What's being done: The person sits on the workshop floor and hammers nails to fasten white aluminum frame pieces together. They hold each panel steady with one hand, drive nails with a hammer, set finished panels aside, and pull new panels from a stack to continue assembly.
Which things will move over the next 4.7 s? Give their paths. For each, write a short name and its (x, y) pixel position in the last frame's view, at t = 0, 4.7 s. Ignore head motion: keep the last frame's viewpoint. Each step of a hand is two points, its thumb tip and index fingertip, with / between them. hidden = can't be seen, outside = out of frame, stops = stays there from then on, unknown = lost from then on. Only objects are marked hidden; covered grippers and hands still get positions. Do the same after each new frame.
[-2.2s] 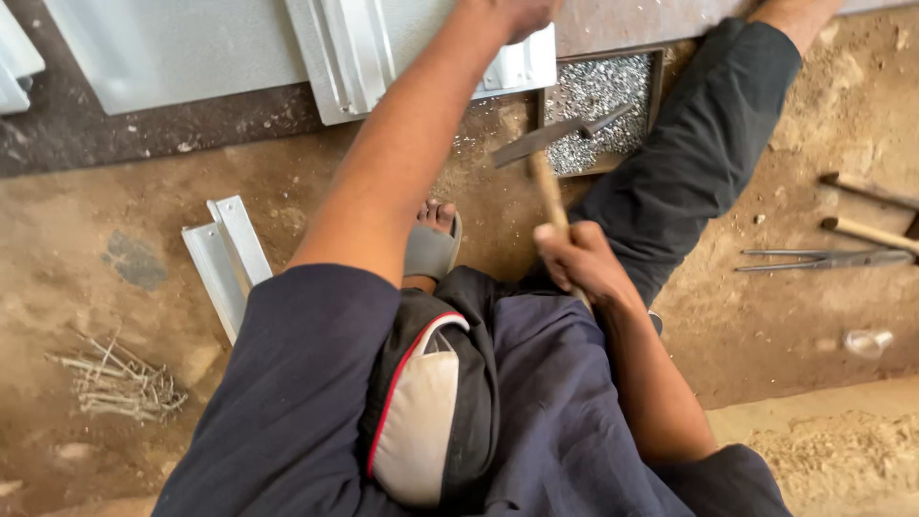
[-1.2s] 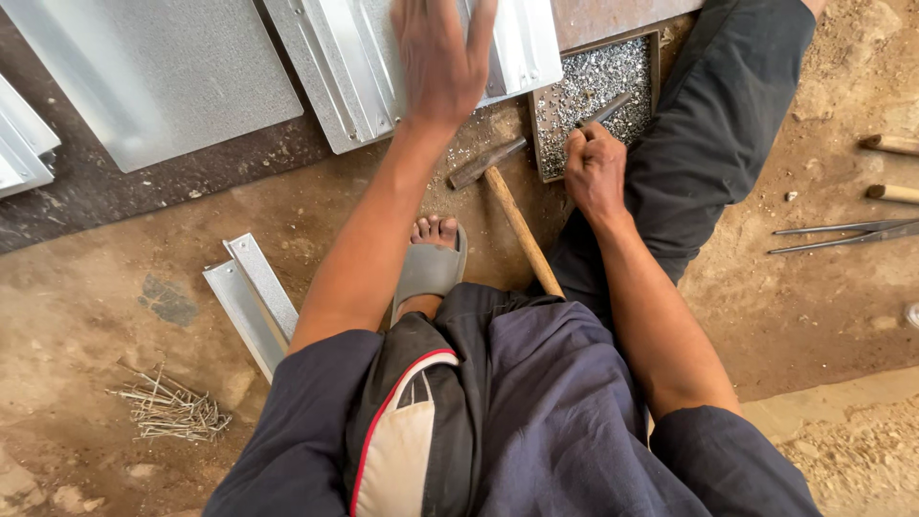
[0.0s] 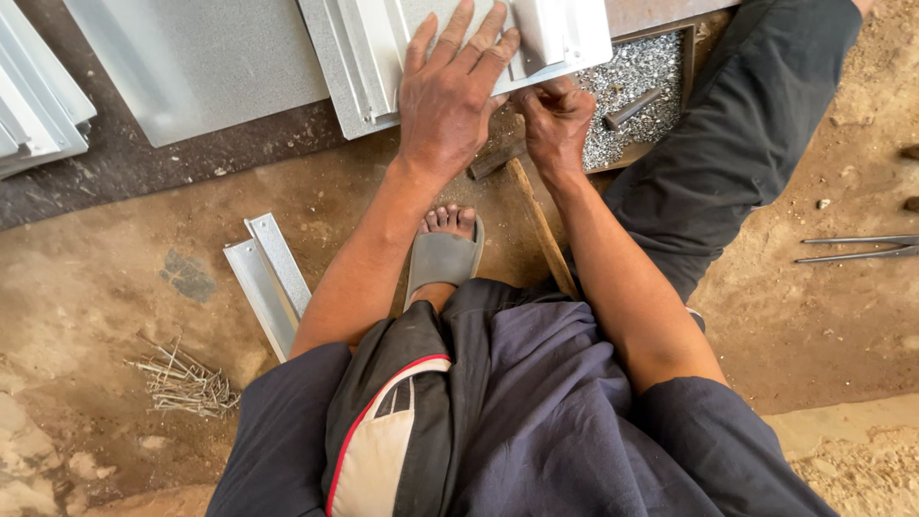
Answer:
wooden-handled hammer: (534, 210) (540, 183)
right hand: (520, 87)/(519, 81) (548, 211)/(561, 242)

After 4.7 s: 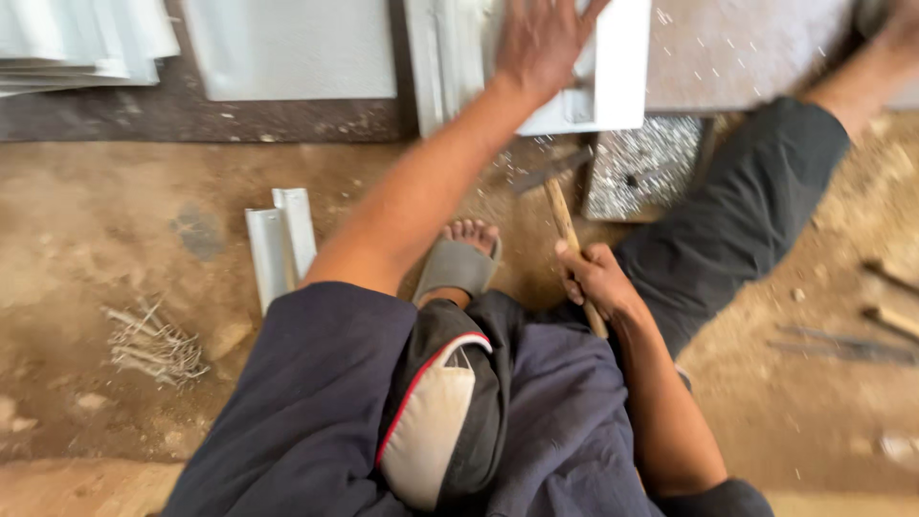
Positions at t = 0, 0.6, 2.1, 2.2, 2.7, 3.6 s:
flat metal sheet: (292, 40) (292, 40) (292, 40) (292, 40) (291, 34) outside
right hand: (565, 249)/(570, 280) (609, 114)/(602, 108) (600, 233)/(596, 230) (598, 238)/(595, 235) (582, 235)/(583, 230) (581, 234)/(578, 232)

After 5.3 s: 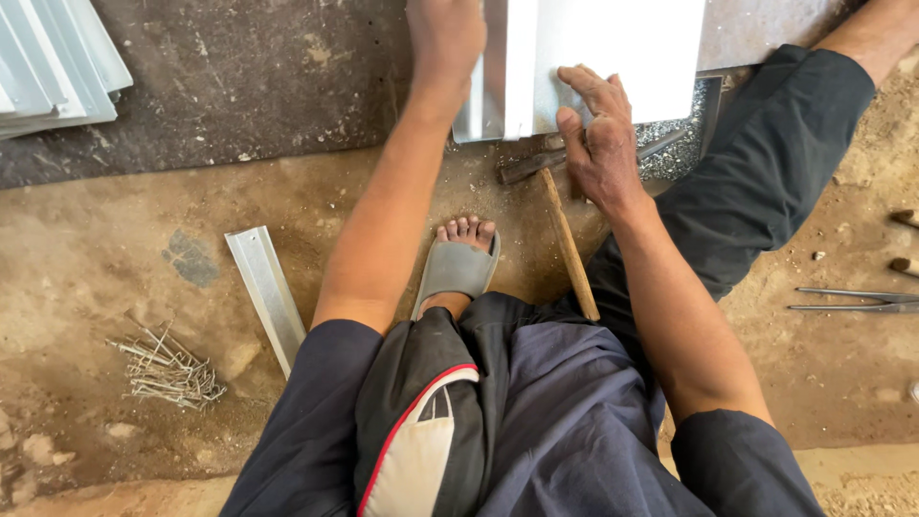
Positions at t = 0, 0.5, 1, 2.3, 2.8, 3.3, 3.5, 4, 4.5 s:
flat metal sheet: (589, 43) (591, 51) (619, 41) outside outside (609, 14) (612, 24) (612, 34) (600, 38)
folded metal rail: hidden (520, 58) (545, 54) outside outside (537, 22) (538, 30) (539, 38) (532, 35)
right hand: (554, 110)/(557, 82) (533, 130)/(540, 127) (560, 109)/(567, 68) (548, 110)/(555, 68) (550, 111)/(556, 69) (552, 119)/(562, 75) (549, 117)/(558, 76) (549, 119)/(556, 77) (586, 112)/(599, 81)

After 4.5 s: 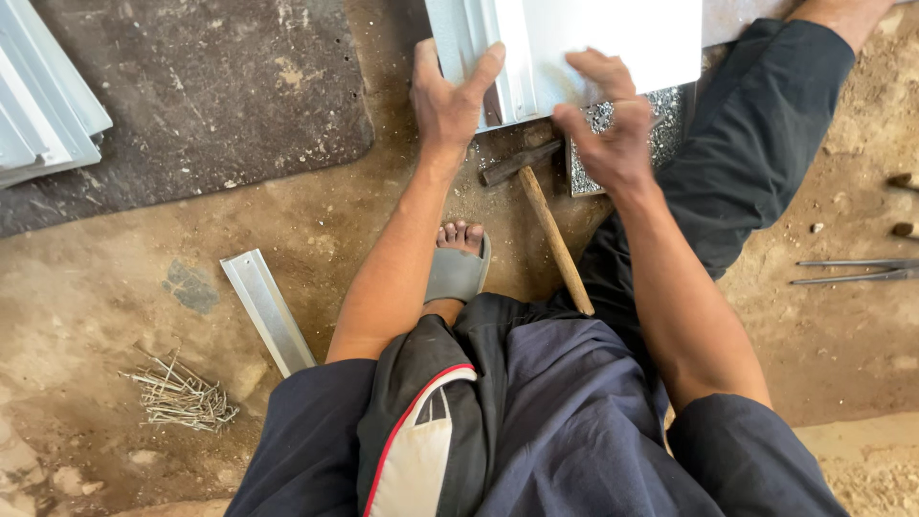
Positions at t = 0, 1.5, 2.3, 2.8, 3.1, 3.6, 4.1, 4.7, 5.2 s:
wooden-handled hammer: (547, 220) (547, 220) (547, 220) (547, 220) (547, 220) (547, 220) (560, 216) (578, 156) (579, 173)
flat metal sheet: (567, 32) (562, 58) (573, 59) (576, 50) (565, 51) (560, 47) outside outside (567, 32)
folded metal rail: (498, 36) (493, 59) (494, 60) (495, 49) (492, 51) (490, 46) outside outside (494, 43)
left hand: (496, 55)/(461, 45) (481, 63)/(449, 51) (479, 51)/(452, 35) (475, 43)/(453, 38) (484, 53)/(453, 43) (482, 57)/(451, 43) (488, 45)/(443, 25) (487, 51)/(452, 33) (491, 50)/(451, 33)
right hand: (559, 108)/(569, 75) (546, 152)/(543, 146) (533, 120)/(526, 123) (543, 115)/(540, 111) (571, 98)/(580, 128) (564, 114)/(564, 124) (562, 253)/(562, 246) (593, 194)/(593, 220) (590, 207)/(591, 223)

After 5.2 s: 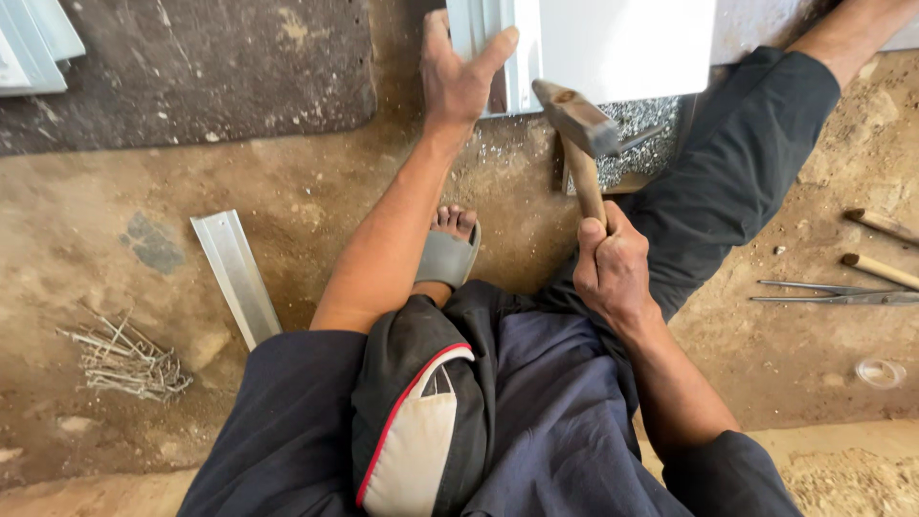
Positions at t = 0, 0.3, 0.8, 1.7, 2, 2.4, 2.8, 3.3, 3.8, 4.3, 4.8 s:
wooden-handled hammer: (584, 172) (605, 180) (612, 140) (751, 244) (608, 187) (553, 221) stops
flat metal sheet: (586, 32) (587, 39) (579, 18) (584, 31) (586, 25) (587, 25) (587, 19) outside (602, 39) (581, 54) (584, 54)
folded metal rail: (513, 32) (514, 39) (511, 19) (514, 35) (512, 29) (519, 25) (521, 22) outside (533, 37) (528, 50) (533, 51)
left hand: (510, 38)/(470, 14) (509, 36)/(469, 11) (511, 35)/(472, 12) (515, 32)/outside (514, 28)/outside (516, 17)/outside (518, 20)/outside (477, 16)/outside (496, 16)/outside outside/(478, 11) (499, 4)/outside
right hand: (589, 207)/(587, 224) (595, 211)/(590, 228) (609, 221)/(594, 237) (640, 239)/(630, 239) (603, 225)/(596, 257) (578, 182)/(591, 172) (578, 168)/(580, 172) (595, 160)/(593, 156) (531, 144)/(534, 138) (511, 116)/(510, 112) (516, 123)/(516, 119)

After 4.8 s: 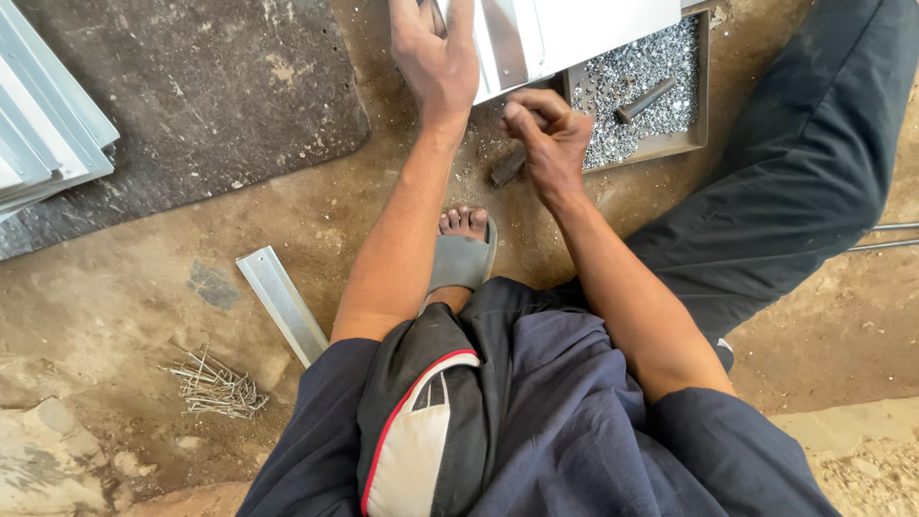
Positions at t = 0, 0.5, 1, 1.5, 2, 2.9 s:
wooden-handled hammer: (510, 167) (510, 167) (510, 167) (535, 197) (501, 153) (506, 164)
flat metal sheet: (563, 17) (582, 20) outside outside outside outside
folded metal rail: (507, 29) (502, 31) outside outside outside (519, 6)
left hand: outside (459, 9)/outside outside outside outside outside
right hand: (508, 107)/(508, 103) (517, 90)/(534, 69) (504, 77)/(519, 40) (561, 221)/(572, 227) (574, 172)/(579, 199) (587, 168)/(575, 224)

